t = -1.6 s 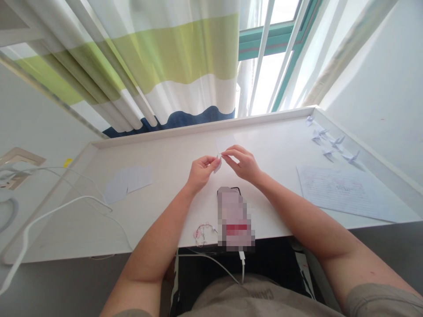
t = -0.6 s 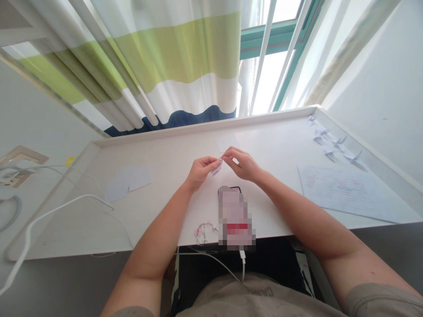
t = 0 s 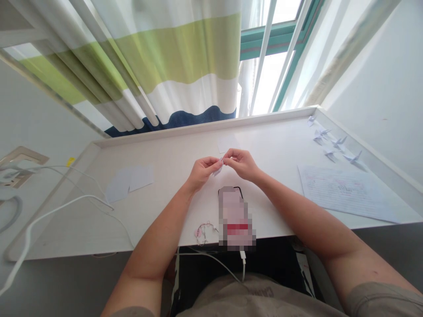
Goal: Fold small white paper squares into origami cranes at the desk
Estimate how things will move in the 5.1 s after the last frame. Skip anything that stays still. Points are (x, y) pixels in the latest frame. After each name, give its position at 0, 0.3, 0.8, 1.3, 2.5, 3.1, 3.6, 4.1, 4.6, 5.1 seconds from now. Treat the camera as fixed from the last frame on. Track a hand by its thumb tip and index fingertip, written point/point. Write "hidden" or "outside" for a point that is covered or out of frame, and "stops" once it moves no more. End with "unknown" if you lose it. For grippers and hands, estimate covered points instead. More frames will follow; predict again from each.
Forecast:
right hand: (222, 160)/(224, 163) (222, 161)/(224, 162) (219, 161)/(221, 162) (228, 149)/(226, 157) (222, 161)/(222, 163) (223, 155)/(224, 160) stops

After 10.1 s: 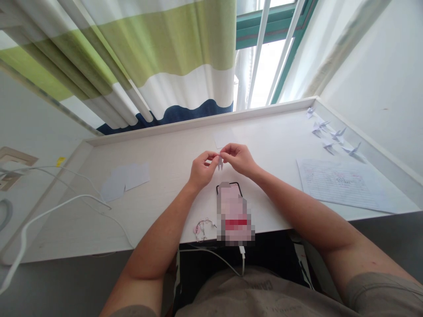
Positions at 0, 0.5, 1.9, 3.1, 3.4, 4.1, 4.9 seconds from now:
small folded white paper: (220, 162) (219, 162) (217, 154) (217, 154) (216, 151) stops
left hand: (221, 156)/(220, 158) (222, 155)/(220, 156) (220, 154)/(219, 155) (220, 154)/(218, 152) (220, 154)/(213, 147) stops

